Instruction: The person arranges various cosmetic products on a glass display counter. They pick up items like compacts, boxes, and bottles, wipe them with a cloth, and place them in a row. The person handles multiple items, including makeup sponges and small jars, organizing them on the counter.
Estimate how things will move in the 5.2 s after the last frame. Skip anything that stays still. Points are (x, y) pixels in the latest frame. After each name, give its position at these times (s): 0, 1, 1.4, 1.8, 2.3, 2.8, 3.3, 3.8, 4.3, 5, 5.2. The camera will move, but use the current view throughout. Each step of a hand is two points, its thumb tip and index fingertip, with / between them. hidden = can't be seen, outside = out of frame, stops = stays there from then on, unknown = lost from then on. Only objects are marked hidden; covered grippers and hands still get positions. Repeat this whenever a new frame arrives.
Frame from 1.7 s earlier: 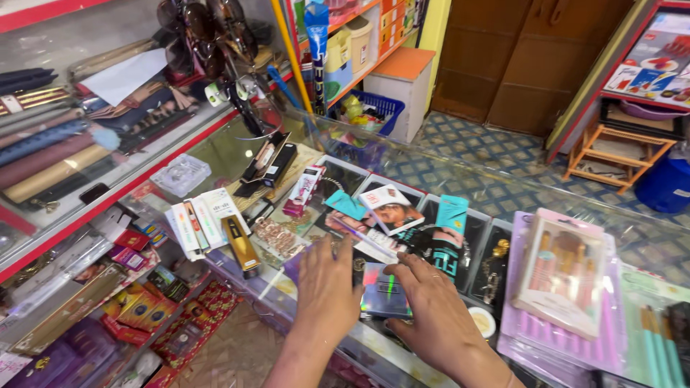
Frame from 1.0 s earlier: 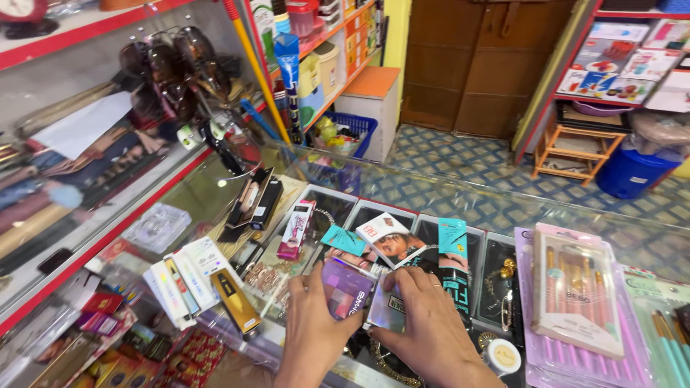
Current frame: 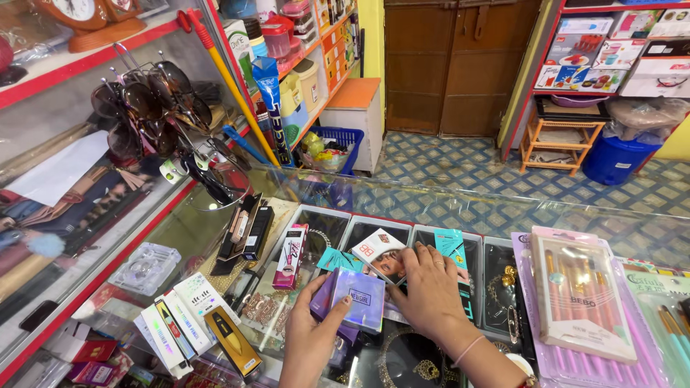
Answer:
holographic square box: (358, 300) (353, 291) (471, 296) outside outside outside outside outside stops
purple makeup palette: (330, 308) (328, 310) (432, 309) outside outside outside outside outside stops
left hand: (347, 299)/(332, 277) (339, 294)/(331, 273) (442, 303)/(432, 271) (642, 350)/(607, 292) outside outside outside outside outside outside outside
right hand: (390, 284)/(404, 247) (411, 289)/(409, 267) (523, 318)/(523, 279) outside outside outside outside outside outside outside outside

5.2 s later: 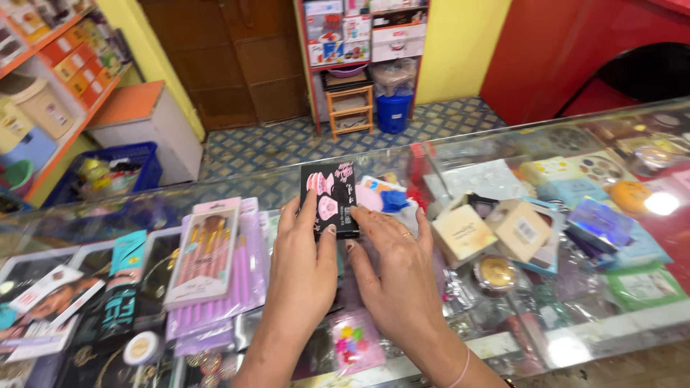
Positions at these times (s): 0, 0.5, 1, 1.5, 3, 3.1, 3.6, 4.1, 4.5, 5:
black box with pink floral print: (330, 198) (560, 190) (571, 207) (563, 205) hidden hidden hidden hidden hidden hidden
left hand: (326, 229)/(309, 190) (550, 231)/(543, 178) (569, 245)/(559, 202) (571, 239)/(553, 198) outside outside outside outside outside outside
right hand: (352, 248)/(354, 213) (582, 239)/(606, 201) (594, 241)/(605, 213) (578, 241)/(586, 212) outside outside outside outside outside outside

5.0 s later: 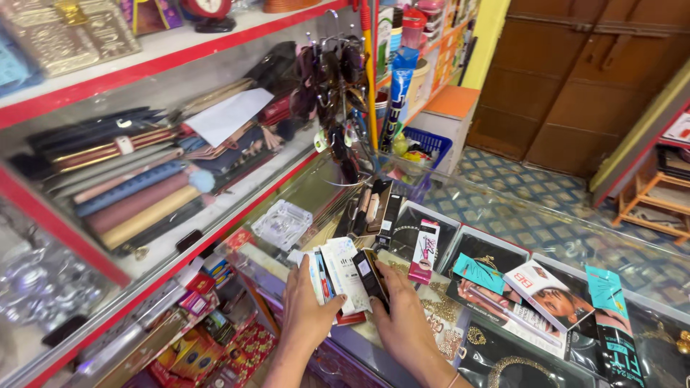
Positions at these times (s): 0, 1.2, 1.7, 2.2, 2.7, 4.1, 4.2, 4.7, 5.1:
bunch of slim white and gold boxes: (345, 277) (347, 263) (541, 311) outside outside outside outside outside outside
left hand: (342, 299)/(300, 255) (358, 285)/(320, 248) (553, 360)/(496, 273) outside outside outside outside outside outside
right hand: (375, 301)/(381, 263) (362, 304)/(374, 253) (574, 387)/(608, 319) outside outside outside outside outside outside

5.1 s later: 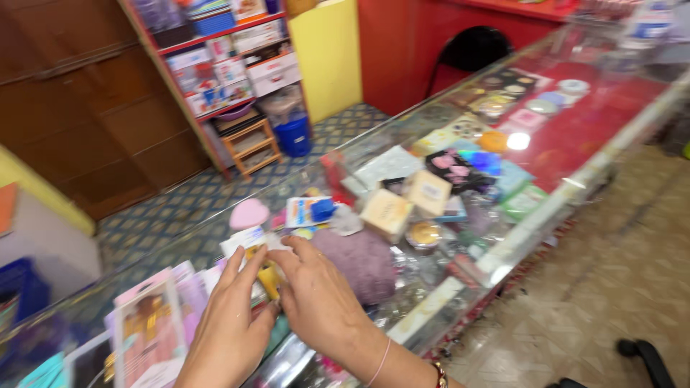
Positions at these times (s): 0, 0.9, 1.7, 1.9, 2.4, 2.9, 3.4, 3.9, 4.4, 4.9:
bunch of slim white and gold boxes: (257, 262) hidden hidden hidden hidden hidden hidden (269, 230) stops
lavender wiping cloth: hidden hidden (665, 40) (665, 40) (665, 40) (648, 59) (581, 105) (501, 132) (473, 152) (459, 160)
left hand: (276, 306)/(264, 241) (518, 255)/(510, 197) (506, 160)/(494, 118) (540, 139)/(531, 97) (637, 75)/(622, 52) (620, 81)/(603, 62) (588, 118)/(564, 92) (515, 142)/(490, 119) (473, 155)/(450, 133) (409, 207)/(383, 163)
right hand: (287, 289)/(273, 254) (562, 241)/(553, 202) (586, 100)/(587, 78) (613, 80)/(612, 61) (660, 61)/(655, 48) (640, 74)/(636, 71) (578, 130)/(566, 114) (504, 141)/(494, 124) (467, 187)/(451, 163) (462, 174)/(452, 161)

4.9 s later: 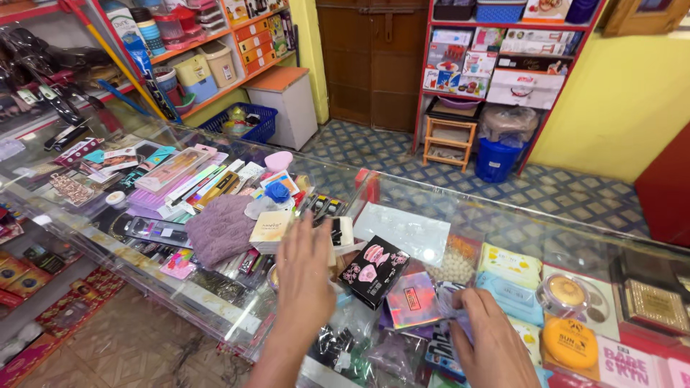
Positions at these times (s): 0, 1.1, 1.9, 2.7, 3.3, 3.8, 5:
lavender wiping cloth: (457, 310) (542, 364) outside outside outside outside (607, 385)
cream cosmetic cube box: hidden (477, 365) (515, 386) (515, 338) (552, 360) (533, 360) outside
left hand: (319, 278)/(324, 218) (502, 344)/(511, 344) (509, 349)/(523, 360) (496, 326)/(517, 324) (536, 354)/(549, 359) (522, 353)/(534, 350) outside
right hand: (451, 328)/(456, 303) (529, 382)/(545, 344) (600, 373)/(577, 359) outside/(637, 369) outside/(635, 387) outside outside

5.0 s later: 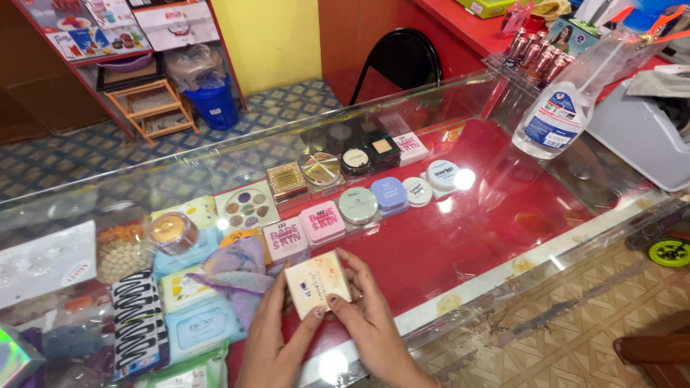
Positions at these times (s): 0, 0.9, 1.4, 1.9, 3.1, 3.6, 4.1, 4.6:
lavender wiping cloth: (237, 276) (246, 270) (255, 268) stops
cream cosmetic cube box: (318, 285) (329, 274) (411, 307) (430, 358) (410, 235) (365, 251) (343, 250) (327, 254)
left hand: (319, 312)/(288, 266) (286, 303)/(239, 256) (389, 334)/(372, 312) (418, 381)/(395, 355) (410, 254)/(395, 241) (387, 267)/(355, 266) (372, 260)/(340, 266) unknown
right hand: (333, 298)/(337, 251) (345, 285)/(350, 245) (429, 316)/(403, 268) (457, 377)/(441, 327) (421, 249)/(422, 237) (384, 262)/(377, 251) (366, 263)/(354, 248) (353, 265)/(343, 255)

